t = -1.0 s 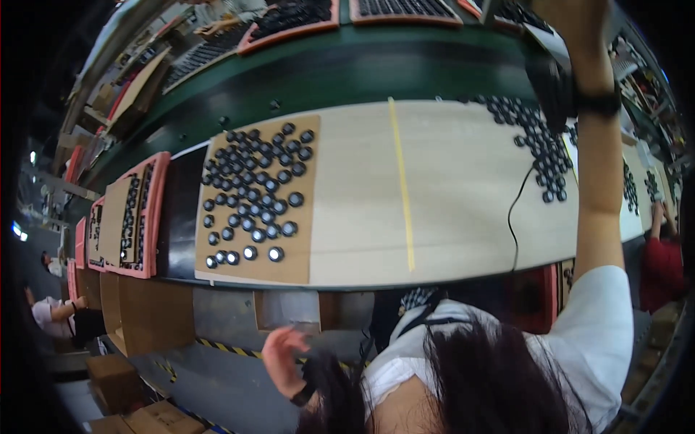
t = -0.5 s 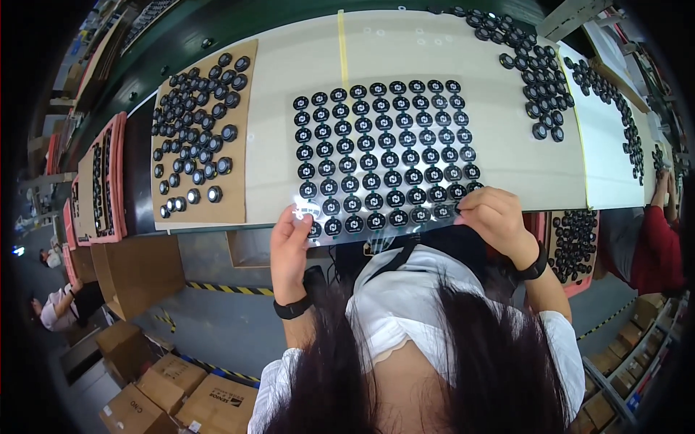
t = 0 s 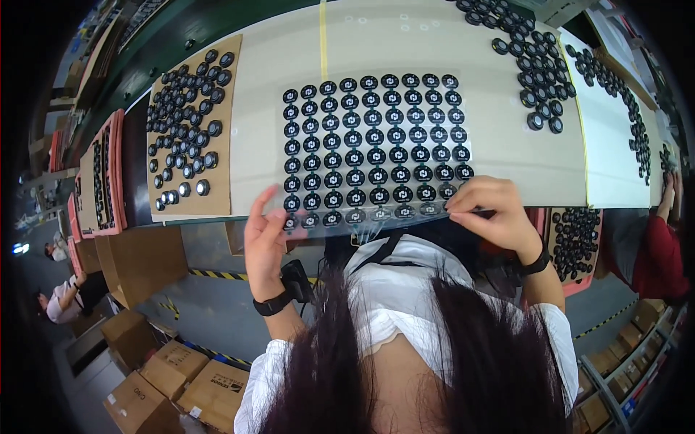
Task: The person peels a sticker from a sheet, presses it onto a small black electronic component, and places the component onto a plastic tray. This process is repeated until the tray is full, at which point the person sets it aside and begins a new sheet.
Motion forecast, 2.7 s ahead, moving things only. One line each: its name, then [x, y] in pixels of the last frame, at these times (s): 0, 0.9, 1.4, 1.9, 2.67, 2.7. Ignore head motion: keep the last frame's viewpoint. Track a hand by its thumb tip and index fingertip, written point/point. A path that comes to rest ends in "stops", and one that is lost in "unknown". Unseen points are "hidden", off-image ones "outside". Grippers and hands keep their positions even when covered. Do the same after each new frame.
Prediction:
clear sheet of round black stickers: [375, 154] [405, 132] [423, 176] [412, 159] [431, 118] [425, 118]
left hand: [280, 209]/[287, 193] [300, 140]/[303, 109] [301, 174]/[304, 125] [295, 171]/[287, 115] [393, 203]/[416, 177] [416, 211]/[437, 187]
right hand: [457, 218]/[460, 216] [522, 183]/[513, 166] [515, 75]/[474, 87] [518, 113]/[504, 109] [459, 193]/[456, 184] [455, 194]/[451, 186]

